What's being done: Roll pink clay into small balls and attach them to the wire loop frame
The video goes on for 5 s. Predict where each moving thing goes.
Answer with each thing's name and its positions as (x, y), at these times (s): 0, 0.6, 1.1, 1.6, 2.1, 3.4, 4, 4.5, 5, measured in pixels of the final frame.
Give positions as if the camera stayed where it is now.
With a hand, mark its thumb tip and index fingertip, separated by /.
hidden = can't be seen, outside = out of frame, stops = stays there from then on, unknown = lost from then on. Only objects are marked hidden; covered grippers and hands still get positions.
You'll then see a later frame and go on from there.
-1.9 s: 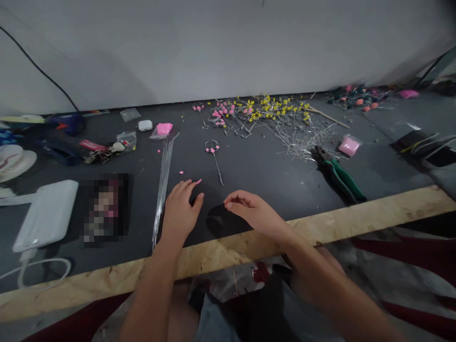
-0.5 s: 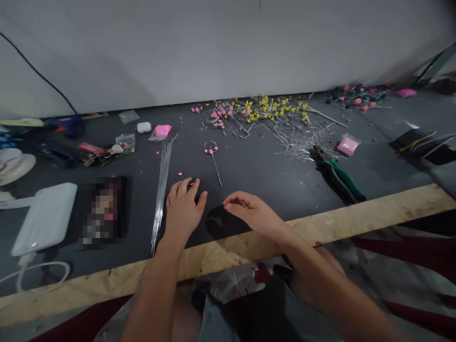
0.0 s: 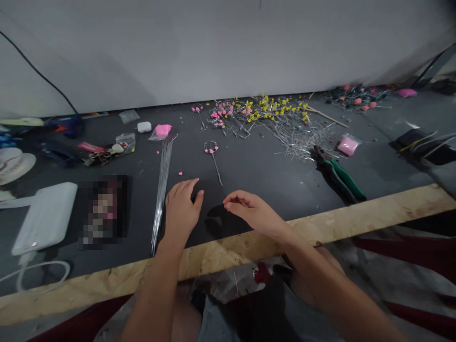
left hand: (201, 191)/(199, 180) (199, 191)/(197, 182) (193, 189)/(196, 179) (196, 189)/(197, 181) (199, 190)/(198, 181) (201, 195)/(196, 181) (194, 188)/(193, 178) (194, 184)/(197, 181) (197, 183)/(200, 182)

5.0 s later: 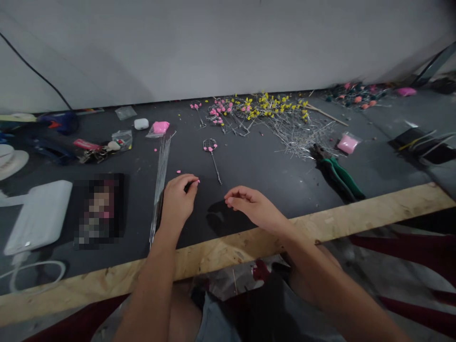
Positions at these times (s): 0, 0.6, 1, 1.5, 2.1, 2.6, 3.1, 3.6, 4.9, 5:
small pink clay piece: (198, 181) (225, 191) (230, 191) (232, 194) (232, 196) (232, 200) (230, 199) (204, 190) (199, 187) (199, 186)
left hand: (196, 181)/(199, 180) (222, 194)/(223, 189) (229, 194)/(228, 189) (231, 196)/(228, 190) (231, 200)/(231, 193) (232, 205)/(237, 195) (231, 206)/(235, 195) (206, 195)/(206, 190) (199, 187)/(198, 184) (200, 186)/(199, 183)
right hand: (230, 199)/(225, 200) (232, 195)/(229, 190) (233, 196)/(233, 191) (236, 200)/(234, 194) (235, 200)/(232, 197) (235, 200)/(233, 203) (232, 199)/(231, 203) (226, 188)/(221, 178) (218, 182)/(213, 182) (220, 181)/(213, 181)

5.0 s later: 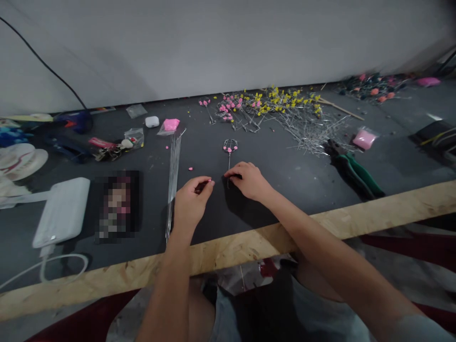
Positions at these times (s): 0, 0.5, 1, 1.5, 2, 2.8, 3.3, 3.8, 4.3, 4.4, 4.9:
wire loop frame with pink clay beads: (230, 156) (242, 162) (246, 191) stops
small pink clay piece: (212, 182) (213, 182) (221, 186) (234, 191) (242, 189) stops
left hand: (213, 182)/(211, 179) (213, 183)/(212, 179) (220, 187)/(220, 184) (236, 193)/(237, 192) (241, 192)/(240, 192) (242, 193)/(239, 193) (240, 193)/(240, 190) stops
right hand: (232, 177)/(224, 177) (226, 188)/(224, 188) (215, 224)/(213, 224) (261, 183)/(251, 173) (258, 188)/(247, 178) stops

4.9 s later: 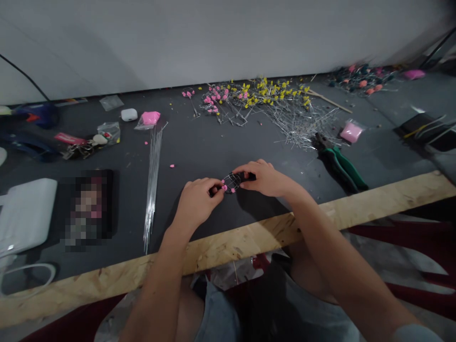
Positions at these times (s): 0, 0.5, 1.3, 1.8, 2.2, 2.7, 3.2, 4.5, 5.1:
wire loop frame with pink clay beads: (230, 186) (225, 184) (220, 177) (208, 159) stops
small pink clay piece: (224, 187) (223, 184) (220, 174) (206, 155) stops
small pink clay piece: (172, 165) (172, 165) (172, 165) (172, 165) (178, 167) (222, 183) (223, 187) hidden hidden
tiny pink clay bit: hidden hidden hidden hidden hidden hidden (227, 187) (235, 184) (237, 183)
left hand: (223, 190)/(224, 187) (212, 206)/(224, 203) (214, 199)/(222, 200) (193, 173)/(199, 170) (182, 167)/(183, 165) (220, 187)/(218, 178) (220, 191)/(225, 184) (146, 160)/(141, 156) (149, 144)/(146, 145)
right hand: (242, 184)/(233, 175) (240, 175)/(235, 170) (248, 172)/(242, 169) (254, 175)/(249, 172) (251, 174)/(246, 172) (227, 190)/(221, 186) (225, 187)/(222, 189) (236, 182)/(239, 182) (237, 179)/(234, 176)

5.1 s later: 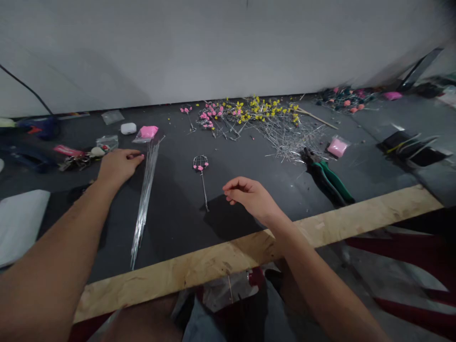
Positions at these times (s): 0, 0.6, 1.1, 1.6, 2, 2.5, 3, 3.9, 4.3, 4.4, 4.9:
small pink clay piece: hidden hidden hidden hidden hidden (193, 195) (183, 193) (180, 192) (183, 191) hidden hidden
left hand: (146, 157)/(144, 158) (141, 152)/(140, 158) (139, 145)/(143, 145) (196, 185)/(196, 183) (190, 200)/(189, 199) (193, 197)/(195, 193) (182, 195)/(187, 193) (187, 194)/(186, 183) (185, 197)/(186, 191) (189, 202)/(186, 189) (193, 211)/(185, 194)
right hand: (228, 193)/(224, 191) (232, 191)/(230, 189) (229, 188)/(226, 189) (224, 192)/(221, 188) (216, 196)/(218, 194) (213, 196)/(213, 193) (230, 196)/(228, 194) (241, 187)/(237, 185) (240, 186)/(236, 185) (240, 187)/(236, 186) (237, 187)/(233, 188)

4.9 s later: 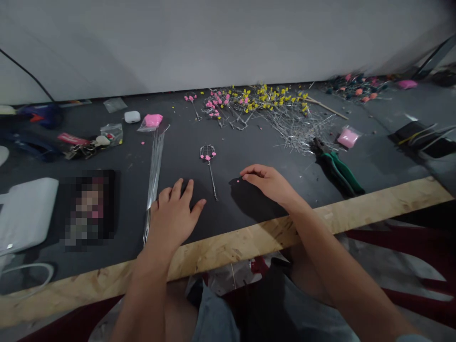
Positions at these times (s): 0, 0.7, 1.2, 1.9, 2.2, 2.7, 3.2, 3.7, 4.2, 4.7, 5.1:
left hand: (202, 200)/(192, 183) (205, 202)/(194, 184) (195, 194)/(186, 179) (199, 204)/(186, 186) (203, 195)/(189, 179) (204, 198)/(192, 182) (194, 199)/(188, 183) (198, 197)/(191, 183) (201, 197)/(194, 181) (205, 201)/(195, 183) (207, 202)/(199, 184)

